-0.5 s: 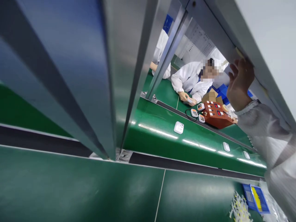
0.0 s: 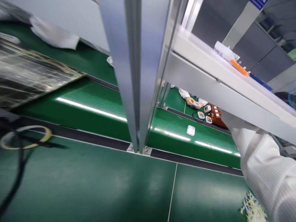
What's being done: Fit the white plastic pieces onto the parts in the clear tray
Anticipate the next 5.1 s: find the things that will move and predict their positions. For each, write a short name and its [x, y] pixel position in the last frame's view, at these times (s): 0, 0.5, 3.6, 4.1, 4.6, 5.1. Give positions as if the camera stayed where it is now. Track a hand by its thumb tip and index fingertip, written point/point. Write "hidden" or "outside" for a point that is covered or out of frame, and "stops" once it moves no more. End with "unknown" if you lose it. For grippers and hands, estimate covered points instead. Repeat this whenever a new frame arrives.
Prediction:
small blade with cream taped handle: hidden [204, 123] hidden outside hidden outside

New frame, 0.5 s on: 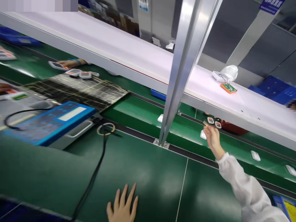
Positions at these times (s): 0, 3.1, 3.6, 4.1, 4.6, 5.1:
small blade with cream taped handle: [206, 124] hidden outside outside outside outside
left hand: [135, 199]/[135, 187] outside unknown
right hand: [210, 124]/[209, 125] [140, 214]/[142, 207] outside/[136, 220] outside outside outside

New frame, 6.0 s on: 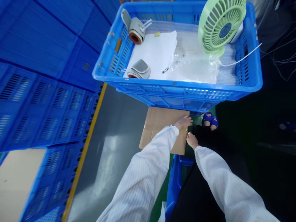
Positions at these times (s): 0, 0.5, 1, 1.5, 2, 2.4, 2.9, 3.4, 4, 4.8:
small blade with cream taped handle: [187, 133] [187, 136] [176, 134] [156, 125] [136, 124] [136, 125] [137, 126] [136, 125] [137, 124] [145, 123]
left hand: [188, 125]/[190, 127] [187, 124]/[190, 126] [150, 134]/[145, 130] [141, 136]/[140, 133] [141, 136]/[139, 134] [141, 136]/[140, 134] stops
right hand: [187, 135]/[187, 136] [186, 137]/[188, 139] [177, 134]/[175, 134] [155, 126]/[155, 126] [135, 122]/[137, 124] [136, 124]/[138, 124] [136, 124]/[138, 125] [138, 122]/[139, 125] [138, 120]/[139, 124] [144, 123]/[147, 123]

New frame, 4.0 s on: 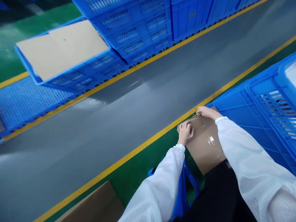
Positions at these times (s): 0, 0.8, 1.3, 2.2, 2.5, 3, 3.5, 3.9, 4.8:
small blade with cream taped handle: [197, 114] [209, 124] [215, 149] [204, 121] [202, 121] [208, 131] [220, 148] [230, 165] [210, 191]
brown cardboard box: [204, 139] [208, 140] [212, 144] [213, 141] [213, 140] [212, 142] [210, 141] [215, 147] [210, 160]
left hand: [193, 129]/[192, 126] [193, 129]/[192, 128] [197, 128]/[195, 125] [194, 123]/[192, 125] [194, 123]/[192, 125] [194, 123]/[192, 125] [195, 125]/[192, 125] [197, 127]/[192, 127] [171, 147]/[170, 141]
right hand: [202, 113]/[198, 116] [211, 125]/[208, 125] [218, 150]/[214, 148] [205, 123]/[201, 122] [204, 123]/[201, 122] [210, 135]/[207, 133] [223, 154]/[218, 151] [233, 172]/[229, 169] [203, 215]/[207, 194]

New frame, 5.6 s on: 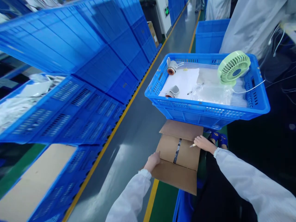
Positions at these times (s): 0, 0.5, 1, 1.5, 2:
small blade with cream taped handle: [192, 146] [199, 122] [184, 136] [179, 156] [194, 162]
brown cardboard box: [178, 152] [179, 144] [177, 144] [176, 144] [178, 147]
left hand: [160, 161]/[160, 153] [178, 145]/[175, 134] [165, 139]/[167, 131] [158, 137]/[158, 130] [158, 137]/[156, 131]
right hand: [198, 141]/[197, 143] [204, 124]/[203, 123] [191, 137]/[187, 136] [184, 155]/[184, 154] [199, 162]/[197, 163]

